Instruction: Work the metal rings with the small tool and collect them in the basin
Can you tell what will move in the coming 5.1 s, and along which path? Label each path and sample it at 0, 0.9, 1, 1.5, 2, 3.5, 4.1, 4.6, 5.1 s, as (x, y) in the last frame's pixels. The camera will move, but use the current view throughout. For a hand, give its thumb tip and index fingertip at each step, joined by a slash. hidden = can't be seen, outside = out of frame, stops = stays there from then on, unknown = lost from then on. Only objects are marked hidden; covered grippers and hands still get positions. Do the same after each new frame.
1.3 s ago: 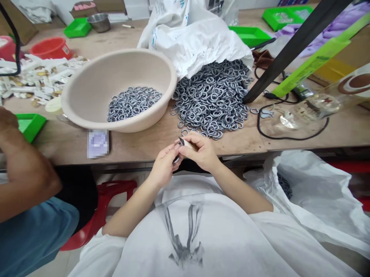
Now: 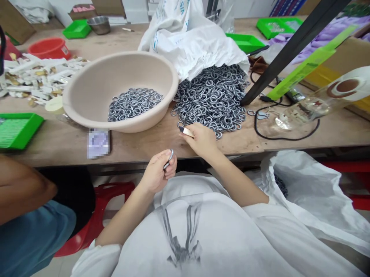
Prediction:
small white-handled blade tool: (187, 132) (189, 140) (188, 141) (182, 144) (179, 125) (179, 151) (182, 132) (186, 120) (185, 135)
handful of gray metal rings: (169, 159) (178, 158) (176, 159) (174, 161) (168, 160) (173, 156) (171, 159) (164, 152) (177, 155)
left hand: (175, 149)/(172, 162) (181, 143)/(180, 159) (181, 142)/(178, 159) (183, 149)/(177, 165) (174, 149)/(175, 156) (178, 141)/(175, 152) (178, 146)/(174, 157) (163, 142)/(167, 144) (180, 140)/(179, 150)
right hand: (177, 137)/(182, 139) (180, 144)/(185, 150) (182, 144)/(188, 153) (182, 142)/(195, 153) (177, 129)/(180, 127) (175, 154)/(185, 159) (173, 136)/(177, 133) (181, 122)/(184, 126) (174, 140)/(176, 140)

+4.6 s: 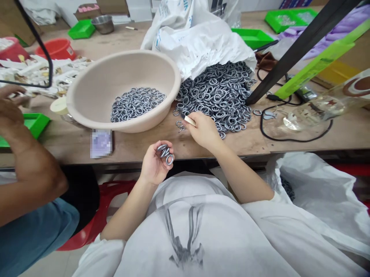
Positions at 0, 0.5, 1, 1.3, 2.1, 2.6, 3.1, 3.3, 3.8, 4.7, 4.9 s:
small white-handled blade tool: (188, 120) (187, 136) (182, 151) (182, 151) (191, 146) (192, 149) (184, 152) (185, 151) hidden hidden hidden
handful of gray metal rings: (165, 153) (179, 156) (173, 156) (174, 156) (176, 155) (178, 155) (175, 158) (178, 159) hidden hidden hidden
left hand: (164, 143)/(169, 145) (182, 141)/(181, 151) (179, 140)/(174, 152) (179, 141)/(176, 153) (173, 139)/(180, 149) (180, 144)/(179, 150) (182, 145)/(178, 152) (184, 147)/(180, 153) unknown
right hand: (184, 122)/(186, 126) (176, 141)/(177, 141) (177, 153)/(189, 158) (177, 152)/(191, 158) (177, 150)/(183, 150) (176, 155)/(186, 152) (181, 154)/(189, 159) (181, 152)/(194, 159) (195, 137)/(199, 149) (205, 130)/(203, 139) (198, 132)/(197, 137)

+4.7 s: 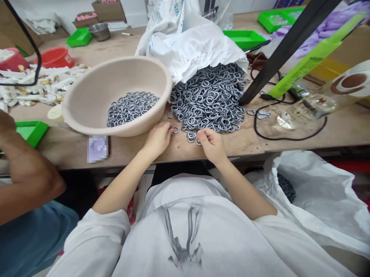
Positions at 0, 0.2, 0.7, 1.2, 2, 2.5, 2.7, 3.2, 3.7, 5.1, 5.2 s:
small white-handled blade tool: hidden hidden (188, 146) (188, 153) (179, 149) (185, 124) (187, 122) (184, 140) (175, 154) (186, 143) (181, 146)
handful of gray metal rings: (175, 130) (176, 131) (179, 146) (179, 153) (175, 146) (174, 151) (167, 152) (174, 151) (171, 150) stops
left hand: (172, 130)/(174, 131) (178, 137)/(178, 132) (180, 143)/(182, 151) (178, 147)/(181, 157) (176, 137)/(172, 154) (176, 145)/(178, 143) (167, 141)/(171, 143) (179, 141)/(177, 154) (172, 140)/(171, 157) (176, 144)/(174, 151) (177, 144)/(174, 153)
right hand: (197, 132)/(197, 141) (191, 134)/(190, 138) (178, 152)/(178, 145) (177, 153)/(176, 152) (175, 151)/(187, 160) (186, 127)/(186, 124) (187, 123)/(186, 123) (174, 146)/(176, 143) (174, 156)/(182, 162) (176, 149)/(168, 142) (174, 151)/(168, 142)

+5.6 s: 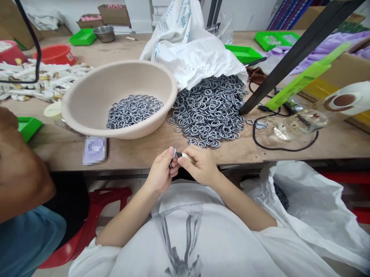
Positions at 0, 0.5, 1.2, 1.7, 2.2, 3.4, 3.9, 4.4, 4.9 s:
small white-handled blade tool: (183, 155) (178, 154) (175, 130) (188, 150) (181, 159) (187, 143) (187, 152) (179, 160) (170, 129)
handful of gray metal rings: (173, 156) (172, 154) (165, 158) (176, 155) (175, 161) (174, 155) (177, 166) (174, 162) (167, 164)
left hand: (176, 146)/(174, 160) (177, 148)/(171, 161) (169, 150)/(171, 148) (176, 147)/(178, 158) (179, 150)/(175, 166) (178, 150)/(179, 153) (181, 150)/(180, 162) (178, 148)/(174, 162) (171, 153)/(173, 154)
right hand: (178, 157)/(183, 162) (174, 154)/(185, 164) (176, 132)/(178, 133) (179, 149)/(180, 154) (179, 161)/(191, 170) (179, 148)/(183, 158) (178, 154)/(179, 151) (176, 163)/(187, 169) (171, 132)/(173, 130)

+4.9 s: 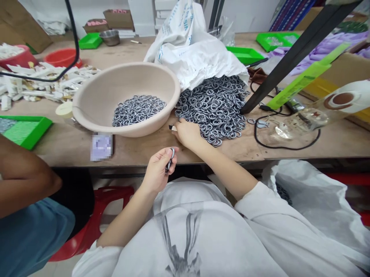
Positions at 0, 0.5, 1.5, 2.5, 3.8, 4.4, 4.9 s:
small white-handled blade tool: (173, 128) (189, 142) (185, 155) (192, 144) (183, 155) (177, 128) (189, 143)
handful of gray metal rings: (170, 160) (178, 154) (179, 160) (178, 155) (177, 161) (165, 161) (175, 158)
left hand: (174, 149)/(176, 151) (180, 146)/(180, 154) (185, 151)/(180, 160) (182, 145)/(182, 152) (184, 147)/(178, 158) (170, 149)/(171, 155) (178, 143)/(182, 153)
right hand: (174, 130)/(176, 129) (182, 143)/(184, 151) (183, 154)/(192, 163) (182, 146)/(186, 153) (180, 155)/(193, 163) (173, 132)/(177, 130) (179, 142)/(178, 150)

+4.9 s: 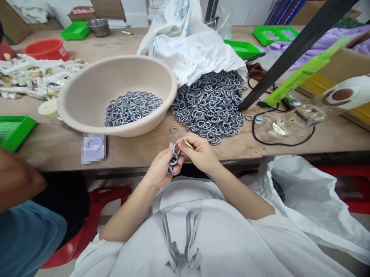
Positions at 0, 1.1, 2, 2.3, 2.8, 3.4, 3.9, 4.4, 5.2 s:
small white-handled blade tool: (188, 143) (186, 143) (190, 142) (187, 149) (186, 155) hidden hidden hidden (185, 154)
handful of gray metal rings: (173, 159) (180, 166) (175, 162) (176, 161) (177, 159) (144, 102) hidden hidden hidden
single gray metal ring: hidden hidden hidden hidden hidden hidden hidden (185, 123) (182, 150)
left hand: (177, 143)/(181, 153) (188, 155)/(182, 167) (181, 146)/(183, 158) (184, 148)/(178, 158) (186, 147)/(179, 158) (152, 99)/(144, 98) (185, 124)/(187, 117) (188, 122)/(186, 132) (183, 146)/(177, 160)
right hand: (178, 142)/(177, 150) (184, 145)/(193, 155) (182, 143)/(181, 151) (179, 151)/(183, 149) (184, 155)/(190, 163) (198, 138)/(199, 147) (209, 135)/(206, 143) (207, 133)/(203, 140) (184, 157)/(189, 165)

